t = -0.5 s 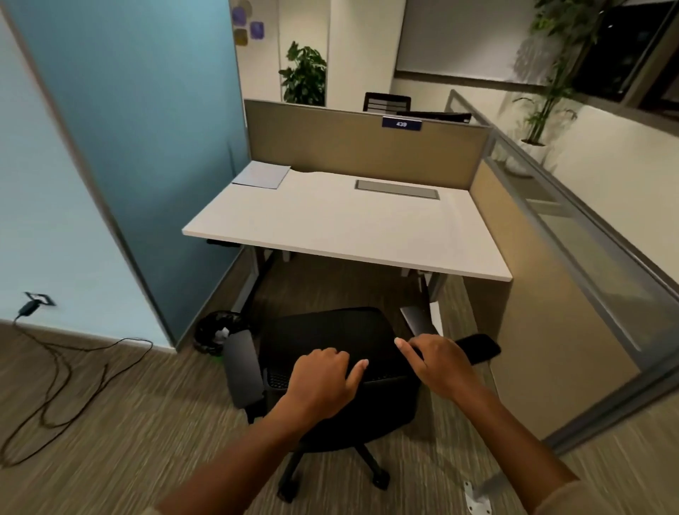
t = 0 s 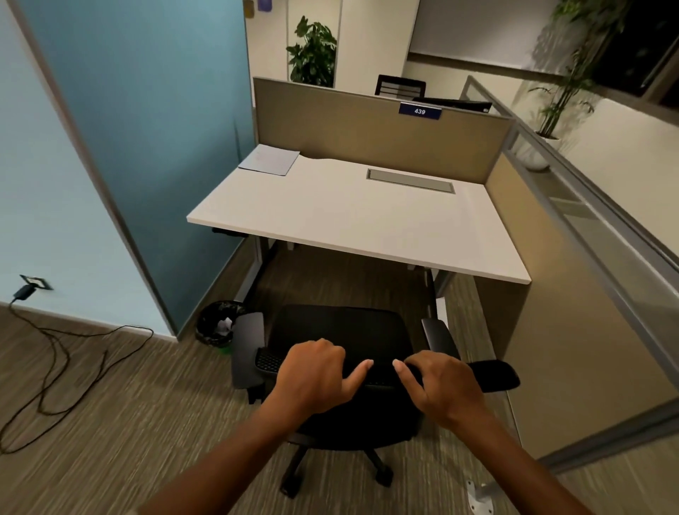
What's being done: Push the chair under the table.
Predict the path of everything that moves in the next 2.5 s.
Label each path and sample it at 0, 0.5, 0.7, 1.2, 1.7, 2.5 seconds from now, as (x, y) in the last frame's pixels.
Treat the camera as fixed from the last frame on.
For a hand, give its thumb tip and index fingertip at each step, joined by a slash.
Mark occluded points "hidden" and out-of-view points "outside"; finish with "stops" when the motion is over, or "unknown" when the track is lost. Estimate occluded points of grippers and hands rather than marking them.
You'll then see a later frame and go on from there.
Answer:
black office chair: (348, 391) (336, 351) (333, 319) (345, 261) (358, 236) (364, 225)
left hand: (370, 360)/(325, 380) (354, 315)/(312, 329) (344, 285)/(307, 297) (338, 232)/(315, 242) (356, 210)/(332, 221) (361, 200)/(341, 209)
right hand: (399, 360)/(404, 365) (384, 313)/(394, 337) (374, 287)/(384, 313) (363, 238)/(373, 259) (379, 211)/(391, 231) (388, 202)/(395, 219)

